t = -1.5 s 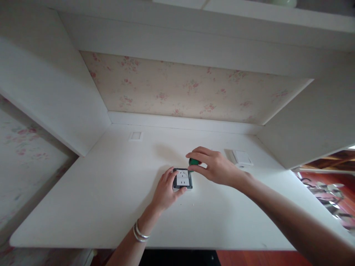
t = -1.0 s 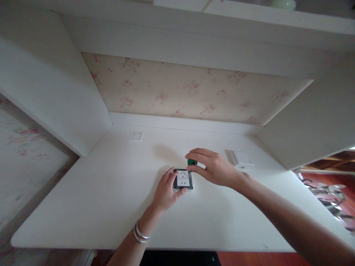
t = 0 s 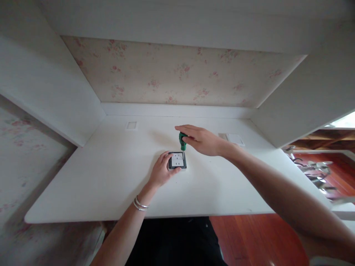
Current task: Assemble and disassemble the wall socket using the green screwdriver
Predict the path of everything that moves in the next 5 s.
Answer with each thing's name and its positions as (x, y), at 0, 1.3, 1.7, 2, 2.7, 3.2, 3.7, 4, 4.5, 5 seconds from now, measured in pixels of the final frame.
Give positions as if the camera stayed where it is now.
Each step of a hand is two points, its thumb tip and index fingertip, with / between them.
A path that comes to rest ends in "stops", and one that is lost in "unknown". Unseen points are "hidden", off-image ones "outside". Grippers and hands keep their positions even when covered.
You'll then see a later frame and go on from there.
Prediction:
green screwdriver: (183, 145) (186, 141) (187, 141) (185, 141) (187, 140) (187, 140) (188, 139) (188, 139) (188, 140) (185, 139)
right hand: (184, 137)/(174, 130) (185, 133)/(180, 130) (184, 135)/(182, 132) (184, 135)/(179, 129) (188, 135)/(178, 125) (185, 135)/(182, 131) (186, 135)/(181, 128) (186, 137)/(186, 130) (190, 136)/(187, 132) (191, 136)/(185, 135)

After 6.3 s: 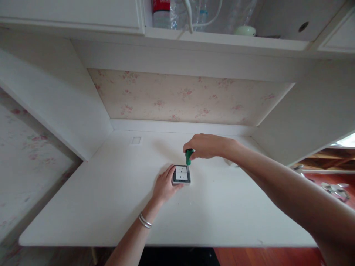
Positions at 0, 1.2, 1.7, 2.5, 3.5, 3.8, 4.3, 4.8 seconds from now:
green screwdriver: (189, 160) (189, 159) (190, 158) (190, 160) (190, 160) (186, 152) (181, 159) (179, 162)
right hand: (193, 158)/(188, 156) (187, 157)/(191, 150) (187, 156)/(193, 148) (193, 157)/(188, 155) (189, 156)/(192, 151) (189, 151)/(189, 149) (184, 156)/(186, 156) (183, 162)/(179, 163)

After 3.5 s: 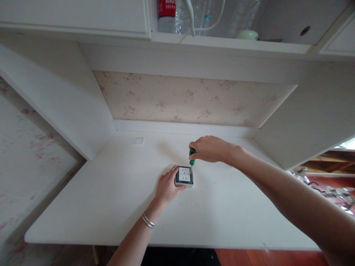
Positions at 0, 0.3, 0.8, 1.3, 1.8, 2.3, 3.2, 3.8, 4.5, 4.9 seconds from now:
green screwdriver: (192, 160) (189, 153) (183, 160) (181, 162) (180, 160) (183, 161) (183, 163) (206, 149) (213, 177) (208, 186)
right hand: (191, 157)/(194, 151) (191, 151)/(192, 150) (187, 157)/(188, 157) (186, 162)/(182, 163) (180, 160)/(183, 157) (187, 160)/(184, 157) (177, 163)/(186, 156) (212, 145)/(214, 144) (217, 186)/(218, 182) (210, 198)/(210, 192)

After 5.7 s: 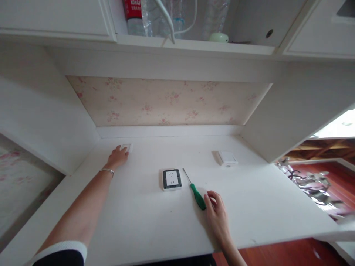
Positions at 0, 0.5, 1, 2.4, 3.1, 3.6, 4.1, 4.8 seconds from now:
white socket cover frame: (125, 149) (132, 155) (168, 190) (171, 177) stops
left hand: (127, 153)/(126, 149) (133, 162)/(134, 161) (162, 202)/(167, 184) (166, 187)/(166, 177) (166, 188)/(165, 178) (165, 186)/(164, 178) (163, 177)/(165, 173) (163, 178)/(161, 171)
right hand: (206, 198)/(207, 194) (206, 195)/(206, 191) (178, 184)/(173, 180) (176, 185)/(177, 176) (177, 185)/(177, 176) (179, 181)/(178, 175) (178, 172)/(177, 168) (180, 171)/(180, 165)

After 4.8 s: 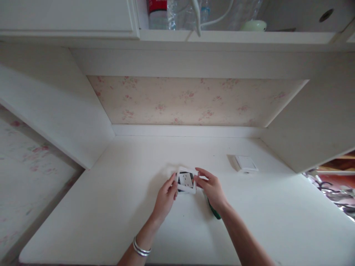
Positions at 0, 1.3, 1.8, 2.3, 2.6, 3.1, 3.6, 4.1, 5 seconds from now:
wall socket box: (186, 181) (185, 182) (186, 181) (186, 185) (186, 186) (185, 184) (186, 185) (185, 186) (186, 188)
white socket cover frame: (186, 180) (185, 181) (186, 181) (186, 184) (186, 185) (185, 184) (186, 184) (185, 185) (187, 188)
left hand: (177, 182)/(175, 173) (178, 178)/(179, 172) (180, 182)/(178, 172) (184, 197)/(181, 175) (184, 199)/(181, 176) (185, 199)/(180, 176) (185, 197)/(179, 175) (183, 196)/(179, 175) (177, 179)/(179, 175)
right hand: (195, 176)/(194, 169) (194, 186)/(190, 180) (193, 188)/(190, 181) (195, 193)/(192, 178) (195, 198)/(189, 172) (195, 196)/(185, 172) (196, 195)/(184, 174) (194, 197)/(184, 177) (196, 202)/(185, 176)

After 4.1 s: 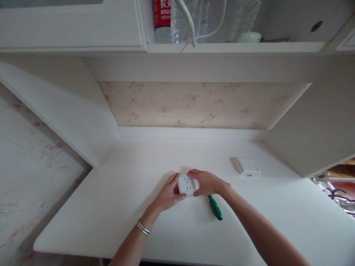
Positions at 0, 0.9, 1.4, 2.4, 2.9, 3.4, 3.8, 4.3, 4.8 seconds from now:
wall socket box: (187, 185) (188, 187) (187, 189) (231, 166) (229, 164) (232, 164) stops
white socket cover frame: (187, 184) (188, 187) (188, 188) (232, 165) (230, 163) (233, 163) stops
left hand: (185, 195)/(181, 175) (179, 178)/(181, 175) (171, 185)/(171, 182) (169, 192)/(169, 190) (170, 192)/(170, 191) (171, 193)/(171, 192) (172, 194)/(173, 194) (174, 197)/(176, 197) (174, 197)/(177, 197)
right hand: (196, 197)/(186, 177) (197, 201)/(187, 176) (193, 205)/(184, 174) (236, 173)/(229, 156) (235, 173)/(226, 155) (241, 173)/(229, 156) (233, 172)/(229, 165) (219, 197)/(225, 211) (216, 197)/(223, 211)

